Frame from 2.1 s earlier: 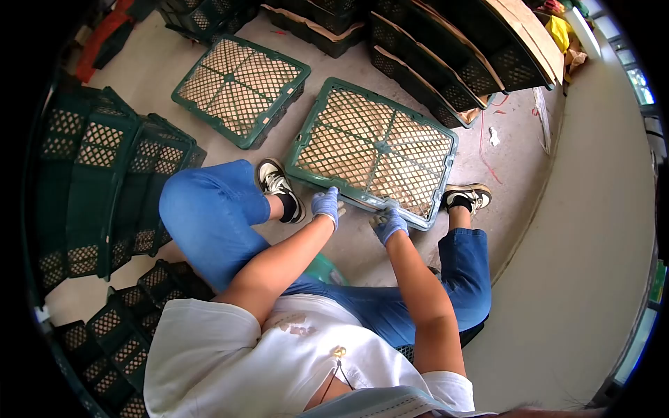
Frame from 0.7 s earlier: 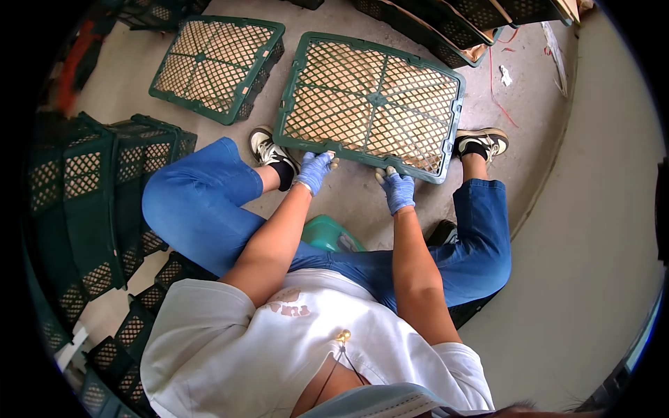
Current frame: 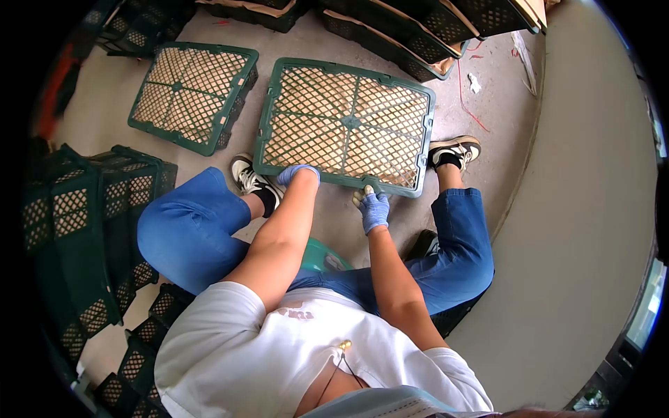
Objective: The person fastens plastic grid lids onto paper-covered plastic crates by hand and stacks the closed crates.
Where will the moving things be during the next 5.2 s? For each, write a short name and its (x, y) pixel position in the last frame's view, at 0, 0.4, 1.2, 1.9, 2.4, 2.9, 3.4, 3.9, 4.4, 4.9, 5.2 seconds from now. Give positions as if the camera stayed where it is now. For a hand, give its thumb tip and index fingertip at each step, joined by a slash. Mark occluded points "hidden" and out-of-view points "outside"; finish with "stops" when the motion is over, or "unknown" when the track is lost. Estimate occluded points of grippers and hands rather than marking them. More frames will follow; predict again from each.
green plastic crate with grid lid: (348, 123) (352, 126) (351, 127) (343, 129) (236, 70) (167, 93) (183, 98) (180, 80) stops
left hand: (280, 178)/(295, 181) (282, 182)/(295, 189) (285, 178)/(298, 176) (281, 174)/(298, 168) (241, 112)/(272, 93) (164, 124)/(184, 92) (233, 157)/(234, 138) (225, 138)/(220, 125) (208, 143)/(206, 126) (248, 141)/(249, 129) (278, 102)/(285, 97)
right hand: (371, 187)/(370, 185) (382, 184)/(372, 176) (363, 186)/(362, 192) (431, 97)/(437, 108) unknown

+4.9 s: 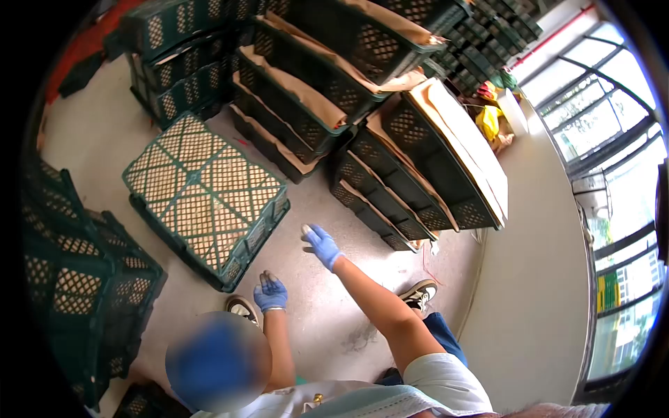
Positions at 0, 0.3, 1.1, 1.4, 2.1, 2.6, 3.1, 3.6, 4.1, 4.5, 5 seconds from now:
green crate covered with brown paper: (452, 157) (452, 157) (475, 184) (467, 194) (397, 290) (346, 297) (363, 298) (357, 294) (355, 300) stops
left hand: (257, 285)/(259, 273) (302, 265)/(309, 262) (436, 103)/(417, 98) (441, 138)/(430, 130) (298, 288)/(300, 298) (281, 294)/(275, 294) (312, 301)/(292, 294) (303, 306)/(292, 301) (299, 310)/(288, 301) (293, 306)/(284, 297) (293, 307)/(284, 299)
right hand: (305, 229)/(303, 225) (486, 245)/(480, 244) (510, 239)/(507, 241) (512, 238)/(503, 237) (476, 295)/(465, 289) (408, 301)/(403, 300) (418, 306)/(422, 306) (408, 315)/(411, 315) (440, 339)/(454, 330) (407, 410)/(415, 409) (392, 415)/(394, 416)

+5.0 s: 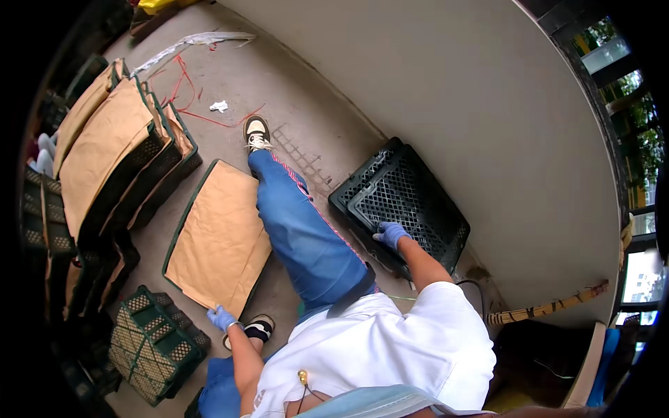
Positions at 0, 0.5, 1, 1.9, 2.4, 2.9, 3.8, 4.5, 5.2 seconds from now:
green crate covered with brown paper: (219, 240) (267, 211) (221, 244) stops
green plastic grid lid: (408, 212) (597, 147) (175, 257) (201, 243) (208, 243) (207, 242) (206, 240) (212, 242) (220, 242)
left hand: (216, 304)/(211, 307) (223, 284)/(220, 287) (210, 335)/(208, 329) (168, 230)/(170, 232) (171, 224)/(175, 232) (173, 218)/(179, 231) (175, 223)/(175, 227) (185, 228)/(173, 224) (177, 290)/(175, 291)
right hand: (375, 237)/(380, 232) (385, 164)/(394, 149) (226, 215)/(221, 215) (169, 192)/(169, 188) (188, 196)/(192, 192) (188, 193)/(192, 191) (187, 192)/(192, 190) (230, 162)/(234, 158) (247, 165)/(251, 165)

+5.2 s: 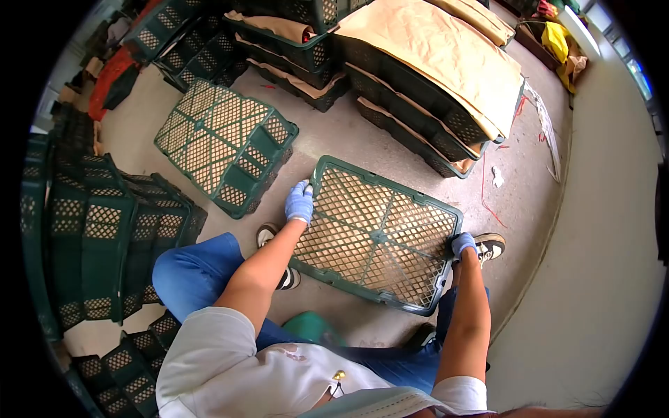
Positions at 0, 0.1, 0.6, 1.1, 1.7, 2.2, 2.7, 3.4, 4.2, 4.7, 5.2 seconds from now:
left hand: (310, 187)/(306, 181) (310, 185)/(307, 182) (309, 182)/(309, 178) (310, 184)/(311, 179) (307, 177)/(308, 180) (311, 169)/(313, 190) (314, 171)/(311, 180) (315, 164)/(314, 176) (295, 227)/(294, 221) (307, 216)/(296, 214) (305, 212)/(295, 210)
right hand: (456, 239)/(456, 242) (454, 241)/(455, 243) (454, 242)/(456, 242) (455, 242)/(456, 243) (456, 244)/(455, 243) (455, 243)/(454, 243) (460, 243)/(456, 246) (463, 220)/(456, 232) (440, 280)/(439, 278) stops

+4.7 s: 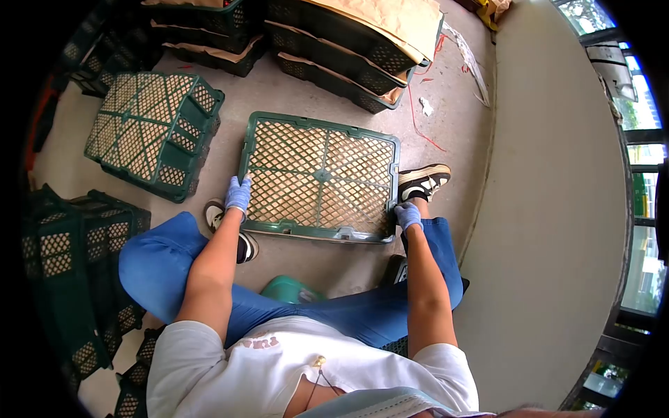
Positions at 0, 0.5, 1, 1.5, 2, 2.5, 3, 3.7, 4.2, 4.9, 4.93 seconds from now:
left hand: (248, 175)/(237, 178) (246, 173)/(235, 175) (247, 174)/(235, 175) (247, 174)/(236, 176) (246, 174)/(235, 175) (250, 169)/(239, 175) (250, 169)/(240, 175) (250, 167)/(243, 176) (242, 186)/(226, 186) (289, 235)/(286, 231) (289, 234)/(285, 230)
right hand: (396, 207)/(398, 208) (396, 207)/(394, 205) (398, 208)/(398, 206) (396, 208)/(393, 208) (397, 206)/(396, 205) (392, 205)/(394, 204) (393, 206)/(394, 206) (400, 186)/(394, 198) (395, 203)/(404, 208) (356, 234)/(351, 232) (358, 234)/(352, 232)

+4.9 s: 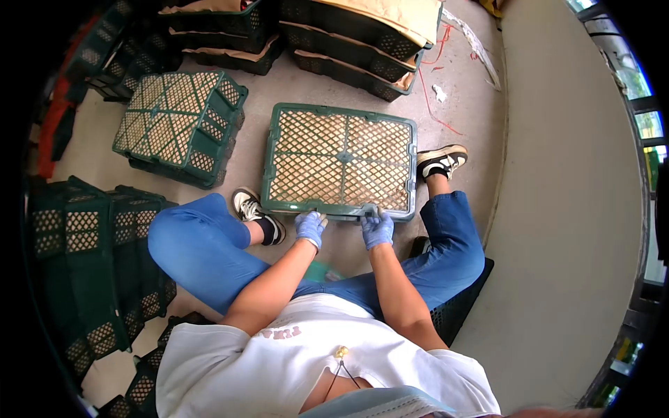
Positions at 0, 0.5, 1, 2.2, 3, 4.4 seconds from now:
green crate covered with brown paper: (342, 161) (342, 161) (342, 161) (342, 161) (342, 160) (299, 122)
green plastic grid lid: (344, 158) (344, 156) (344, 157) (344, 158) (344, 161) (303, 116)
left hand: (315, 213)/(311, 210) (315, 207)/(305, 205) (315, 205)/(311, 206) (314, 218)/(309, 225) (313, 219)/(309, 226) (212, 166)/(220, 150)
right hand: (381, 211)/(375, 210) (369, 211)/(364, 212) (360, 205)/(360, 206) (365, 214)/(362, 215) (373, 204)/(365, 199) (401, 106)/(390, 109)

